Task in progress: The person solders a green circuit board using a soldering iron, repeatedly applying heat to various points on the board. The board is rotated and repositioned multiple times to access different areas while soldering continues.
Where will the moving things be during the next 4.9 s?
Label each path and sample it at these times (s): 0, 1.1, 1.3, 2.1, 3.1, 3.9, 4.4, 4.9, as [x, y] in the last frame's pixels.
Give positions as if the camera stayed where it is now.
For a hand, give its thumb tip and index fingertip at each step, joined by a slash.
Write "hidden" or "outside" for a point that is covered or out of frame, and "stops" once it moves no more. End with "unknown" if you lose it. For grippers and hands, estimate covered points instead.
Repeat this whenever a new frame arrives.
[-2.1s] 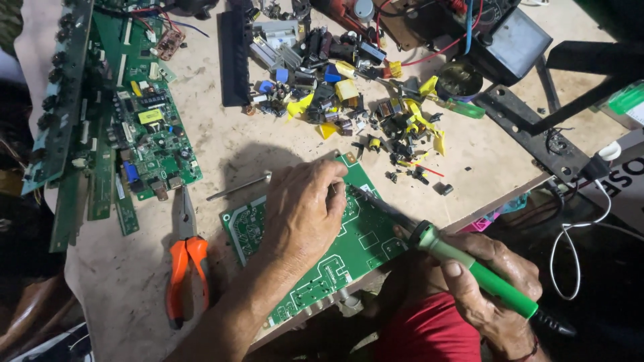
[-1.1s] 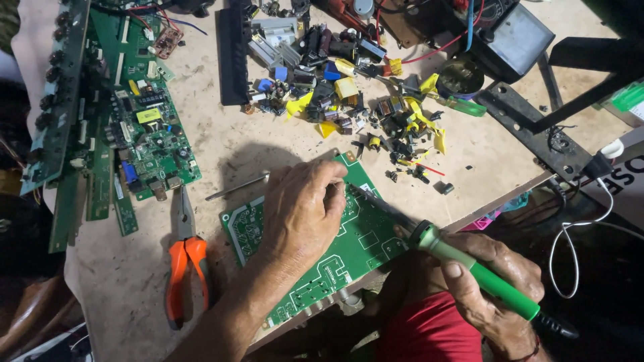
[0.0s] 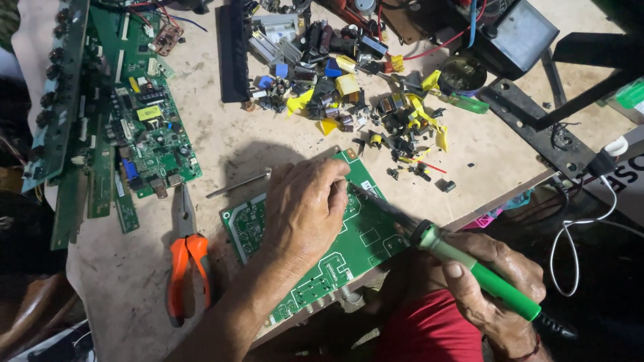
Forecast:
green-handled soldering iron: [445, 250] [444, 247] [446, 247] [441, 246] [432, 255] [419, 260] [424, 265] [420, 259]
left hand: [342, 182]/[347, 174] [345, 181]/[349, 173] [342, 183]/[353, 163] [341, 180]/[353, 157] [311, 168]/[300, 157] [312, 173]/[313, 178] [305, 166]/[301, 161] [318, 181]/[309, 186]
right hand: [451, 259]/[452, 240] [454, 255]/[453, 238] [455, 255]/[456, 239] [448, 256]/[447, 238] [431, 267]/[433, 249] [439, 290]/[412, 269] [453, 326]/[415, 276] [426, 281]/[424, 253]

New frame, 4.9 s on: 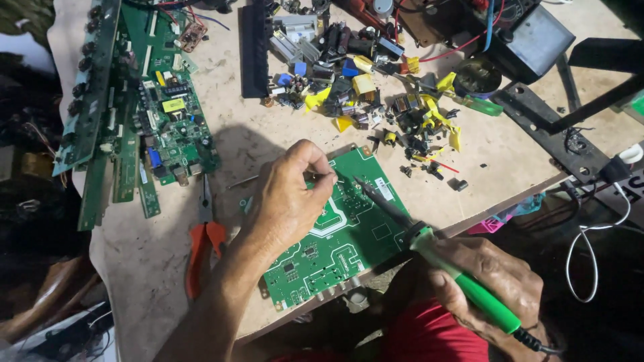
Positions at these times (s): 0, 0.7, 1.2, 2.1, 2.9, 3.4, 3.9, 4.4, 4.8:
green-handled soldering iron: [431, 251] [424, 246] [423, 246] [416, 250] stops
right hand: [436, 272]/[435, 246] [429, 260]/[429, 240] [426, 259]/[427, 241] [417, 266]/[418, 246] [417, 265]/[418, 244] stops

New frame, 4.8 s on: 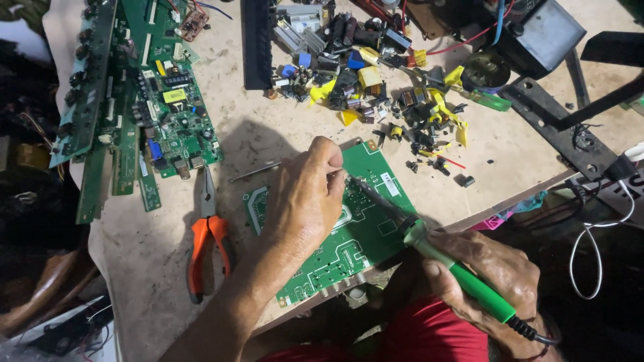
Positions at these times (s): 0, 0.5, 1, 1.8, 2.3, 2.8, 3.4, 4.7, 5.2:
left hand: [343, 174]/[336, 167] [341, 175]/[339, 170] [343, 176]/[338, 171] [344, 172]/[331, 163] [331, 160]/[321, 156] [324, 152]/[323, 145] [303, 140]/[308, 121] [317, 183]/[321, 144] [315, 178]/[321, 143]
right hand: [430, 262]/[430, 241] [430, 262]/[430, 242] [423, 269]/[422, 245] [434, 266]/[436, 240] [424, 270]/[425, 242] [423, 268]/[421, 248] [421, 275]/[419, 249] [429, 282]/[426, 250] [432, 283]/[432, 252]

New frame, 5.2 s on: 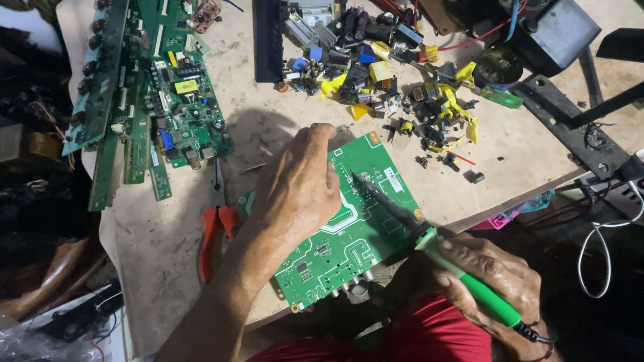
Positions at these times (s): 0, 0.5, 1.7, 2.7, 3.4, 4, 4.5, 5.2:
green-handled soldering iron: [438, 254] [437, 252] [471, 239] [435, 221] [430, 214] [447, 110] [439, 127] [443, 127]
green circuit board with white traces: [337, 218] [337, 218] [336, 219] [330, 217] [329, 210] [321, 194] [335, 199] [340, 179]
thin metal rod tool: [255, 168] [255, 168] [255, 168] [255, 168] [280, 218] [307, 271] hidden hidden
left hand: [324, 172]/[332, 136] [323, 168]/[330, 133] [313, 160]/[323, 137] [256, 183]/[255, 172] [225, 176]/[230, 145] [291, 286]/[290, 278] [334, 209]/[334, 203] [357, 179]/[355, 158]
right hand: [440, 277]/[441, 246] [437, 278]/[441, 245] [454, 280]/[460, 258] [439, 257]/[430, 227] [447, 272]/[429, 222] [417, 141]/[438, 112] [418, 152]/[437, 126] [417, 151]/[437, 129]

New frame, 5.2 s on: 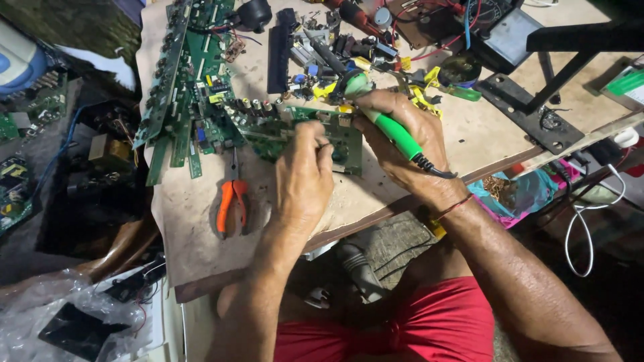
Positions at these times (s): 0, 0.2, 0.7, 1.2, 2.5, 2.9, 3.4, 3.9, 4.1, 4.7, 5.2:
green-handled soldering iron: [363, 96] [364, 92] [365, 88] [354, 119] [362, 205] [397, 209] [437, 219] [433, 233] [429, 235] [424, 232] [425, 230]
green circuit board with white traces: [302, 136] [300, 132] [302, 128] [294, 146] [289, 184] [295, 181] [296, 169] stops
left hand: [328, 149]/[324, 131] [329, 142]/[325, 134] [337, 139]/[338, 136] [326, 165]/[328, 158] [336, 214]/[333, 205] [325, 215]/[318, 231] [292, 208]/[285, 216] [300, 203]/[309, 194] [297, 203]/[306, 200] [298, 202]/[303, 212] [299, 201]/[310, 198]
right hand: [353, 115]/[356, 95] [356, 114]/[359, 92] [361, 110]/[362, 90] [356, 142]/[347, 127] [351, 233]/[355, 220] [380, 255]/[400, 225] [452, 244]/[436, 225] [442, 244]/[442, 233] [437, 245]/[434, 232] [432, 242]/[430, 228] [433, 239]/[430, 228]

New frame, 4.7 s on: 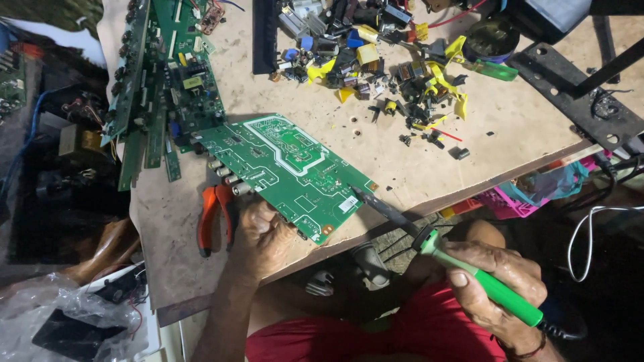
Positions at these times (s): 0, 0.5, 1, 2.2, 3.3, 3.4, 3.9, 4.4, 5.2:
green-handled soldering iron: [445, 255] [446, 253] [444, 254] [463, 250] [380, 147] [372, 145] [339, 121] [336, 113] [414, 170]
green circuit board with white traces: [284, 174] [285, 173] [283, 173] [283, 170] [271, 156] [263, 154] [223, 150] [225, 133] [298, 182]
thin metal rod tool: hidden hidden hidden hidden [246, 145] [241, 147] [228, 151] [262, 194] [283, 230]
left hand: [292, 215]/[297, 225] [292, 215]/[305, 209] [300, 213]/[311, 200] [293, 211]/[306, 196] [209, 135]/[228, 130] [207, 139]/[224, 135] [169, 156]/[179, 156] [245, 238]/[234, 254] [253, 246]/[244, 249]
right hand: [454, 269]/[452, 250] [456, 266]/[452, 250] [454, 269]/[447, 250] [471, 268]/[467, 254] [363, 176]/[376, 154] [352, 171]/[364, 145] [332, 153]/[321, 126] [327, 150]/[328, 119] [399, 192]/[423, 183]

